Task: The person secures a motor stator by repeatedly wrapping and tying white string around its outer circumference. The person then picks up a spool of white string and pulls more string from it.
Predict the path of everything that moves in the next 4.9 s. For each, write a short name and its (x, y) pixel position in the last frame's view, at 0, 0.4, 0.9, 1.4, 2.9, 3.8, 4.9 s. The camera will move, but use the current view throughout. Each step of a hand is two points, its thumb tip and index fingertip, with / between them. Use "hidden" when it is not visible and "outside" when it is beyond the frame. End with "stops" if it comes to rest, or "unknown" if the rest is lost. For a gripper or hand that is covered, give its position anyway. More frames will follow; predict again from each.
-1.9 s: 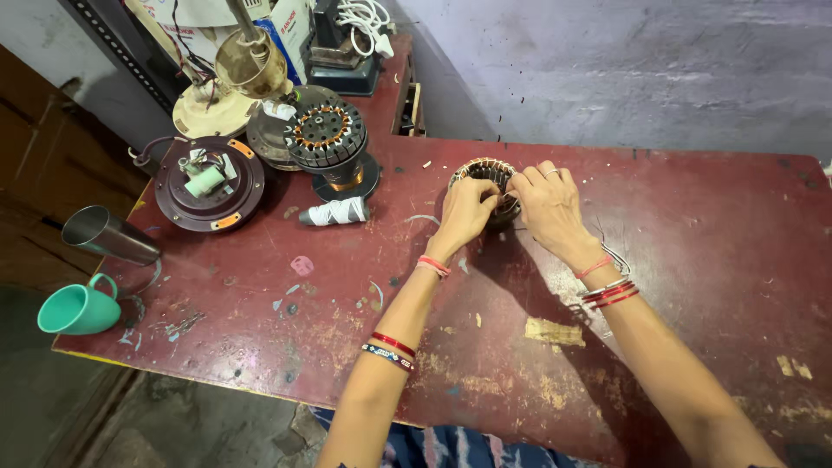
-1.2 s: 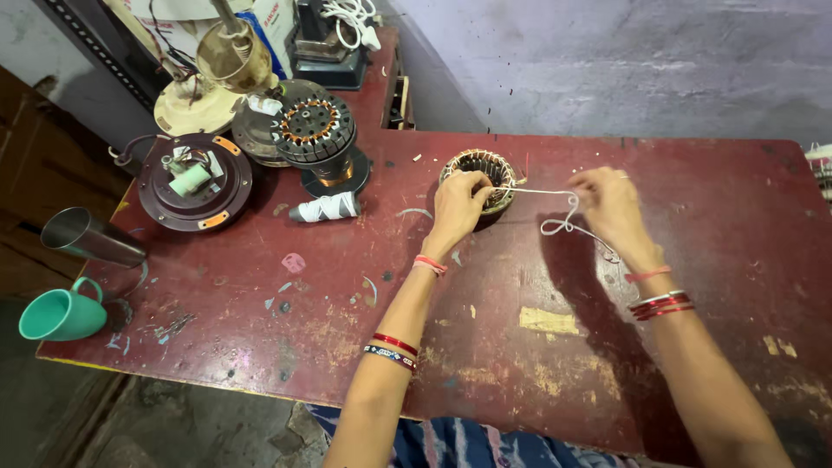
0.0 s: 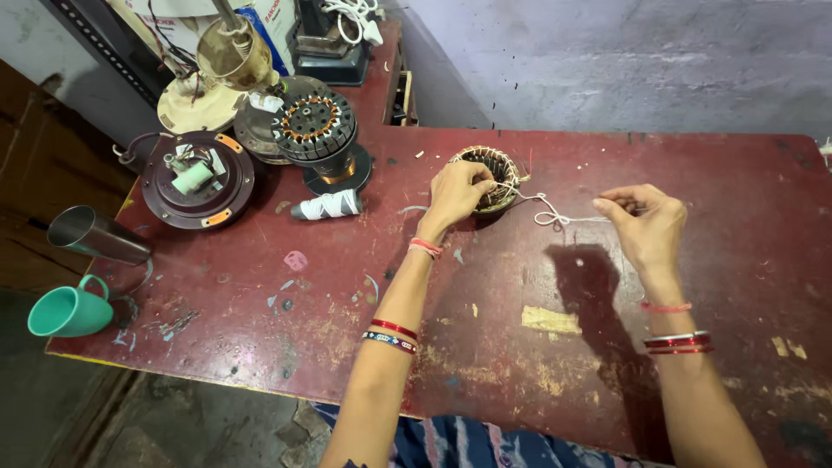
length of white string: (550, 214) (520, 212) (518, 211) (517, 213) (516, 217) (505, 203) (511, 227)
right hand: (598, 205)/(605, 198) (542, 218)/(549, 214) (532, 212)/(542, 216) (537, 209)/(546, 213) (514, 213)/(518, 212) (508, 210)/(506, 201) (509, 177)/(501, 164)

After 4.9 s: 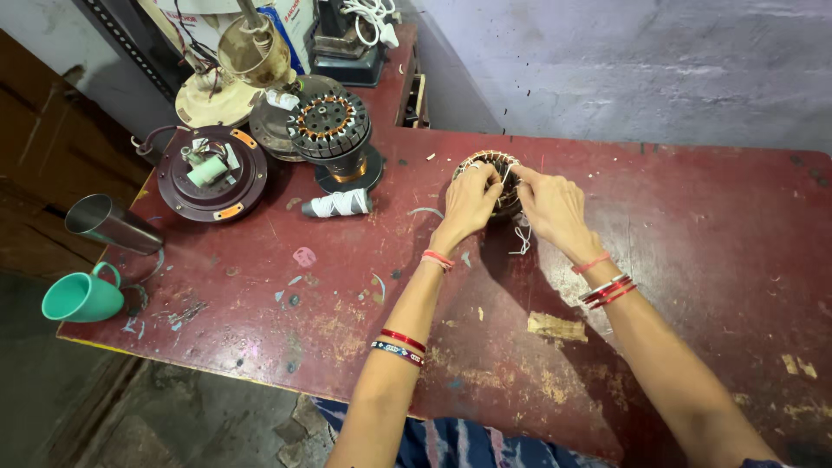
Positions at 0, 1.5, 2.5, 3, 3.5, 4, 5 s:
length of white string: (523, 234) (512, 228) (583, 182) (578, 226) (599, 204) (523, 209) (514, 195)
right hand: (523, 184)/(515, 170) (504, 162)/(507, 160) (680, 103)/(680, 111) (629, 217)/(632, 209) (513, 206)/(523, 200) (517, 194)/(517, 198) (510, 176)/(505, 180)

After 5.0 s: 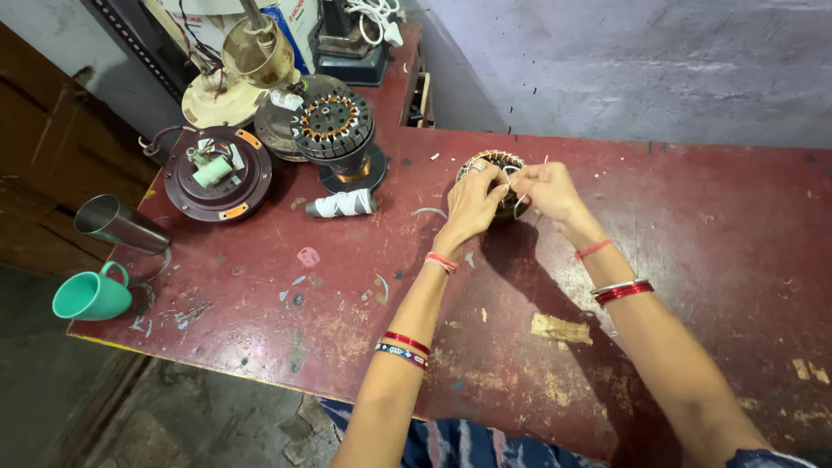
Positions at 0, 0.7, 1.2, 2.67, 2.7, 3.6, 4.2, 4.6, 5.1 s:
length of white string: (519, 199) (529, 206) (539, 190) (545, 250) (544, 250) (540, 239) (536, 236) stops
left hand: (505, 187)/(499, 186) (506, 190)/(501, 189) (505, 191)/(500, 189) (508, 195)/(503, 193) (508, 195)/(503, 193) (508, 192)/(501, 189) (509, 199)/(509, 186) (517, 213)/(515, 188) (518, 213)/(514, 188)
right hand: (515, 180)/(510, 183) (546, 216)/(542, 222) (547, 165)/(536, 171) (567, 241)/(573, 230) (558, 233)/(565, 223) (520, 190)/(517, 195) (522, 184)/(519, 185) (533, 194)/(527, 200) (528, 225)/(520, 227)

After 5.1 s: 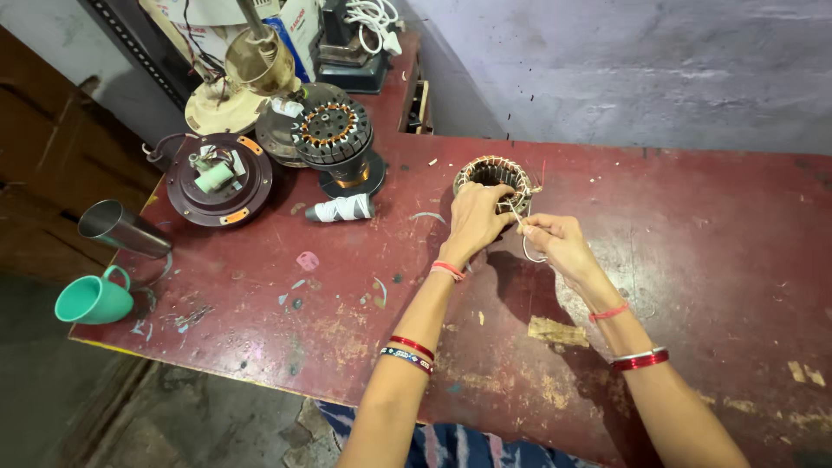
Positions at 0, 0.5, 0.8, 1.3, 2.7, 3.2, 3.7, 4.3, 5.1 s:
length of white string: (525, 239) (524, 239) (527, 239) (545, 230) (594, 238) (569, 233) (563, 222) (599, 225) (609, 225)
right hand: (523, 228)/(516, 229) (543, 186)/(529, 186) (536, 180)/(521, 179) (567, 234)/(554, 237) (661, 242)/(653, 238) (596, 231)/(594, 222) (596, 229)/(598, 226) (648, 216)/(645, 210) (697, 218)/(708, 219)

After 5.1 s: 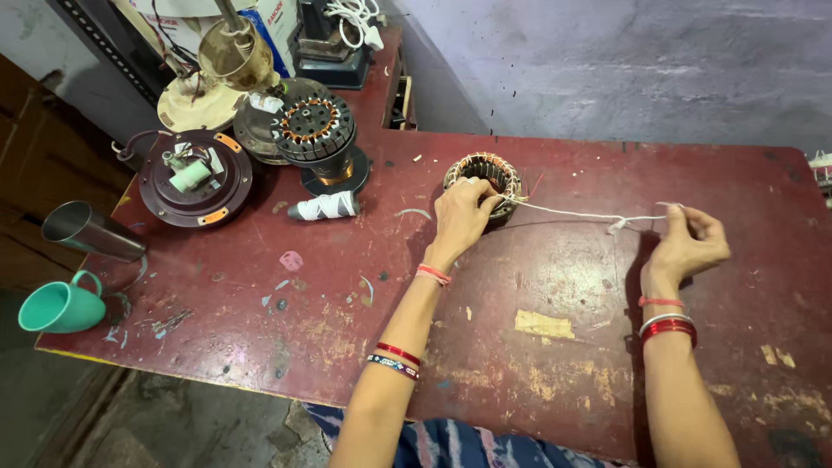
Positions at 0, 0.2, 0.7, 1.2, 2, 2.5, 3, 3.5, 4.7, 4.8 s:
length of white string: (593, 217) (617, 222) (586, 227) (545, 215) (527, 219) (524, 219) (520, 216) (516, 211) (500, 237) (499, 234)
left hand: (499, 198)/(490, 200) (498, 197)/(490, 199) (501, 192)/(493, 194) (499, 189)/(493, 191) (497, 188)/(491, 192) (497, 188)/(492, 189) (496, 186)/(490, 189) (496, 186)/(489, 190) (490, 184)/(485, 188) (488, 184)/(484, 187)
right hand: (676, 209)/(687, 209) (728, 222)/(739, 217) (671, 212)/(676, 211) (580, 217)/(585, 219) (542, 228)/(545, 228) (539, 219)/(542, 221) (539, 218)/(540, 219) (526, 217)/(533, 229) (510, 199)/(500, 189) (510, 195)/(498, 182)

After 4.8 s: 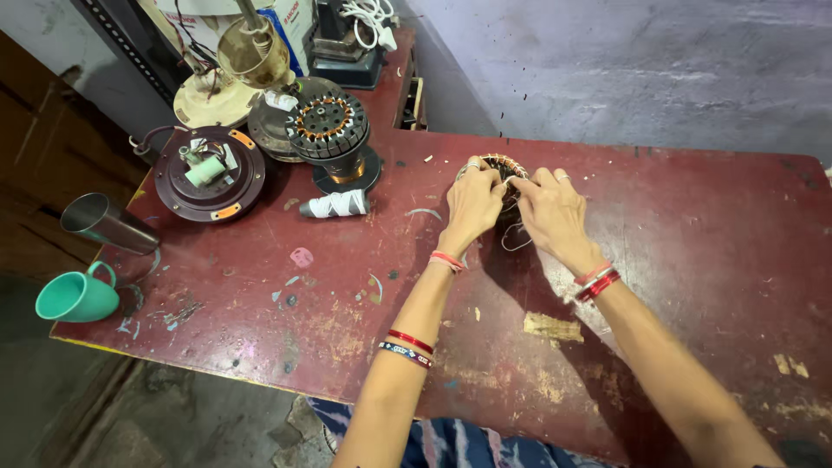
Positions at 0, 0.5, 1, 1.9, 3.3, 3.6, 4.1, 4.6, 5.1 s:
length of white string: (512, 235) (514, 234) (518, 226) (543, 185) (525, 193) (534, 192) (552, 227) (564, 237) (554, 286)
right hand: (524, 197)/(513, 184) (516, 184)/(521, 186) (510, 187)/(517, 186) (583, 116)/(576, 126) (528, 189)/(524, 189) (556, 204)/(547, 184) (595, 260)/(586, 257) (624, 250)/(638, 226) (509, 216)/(522, 206)

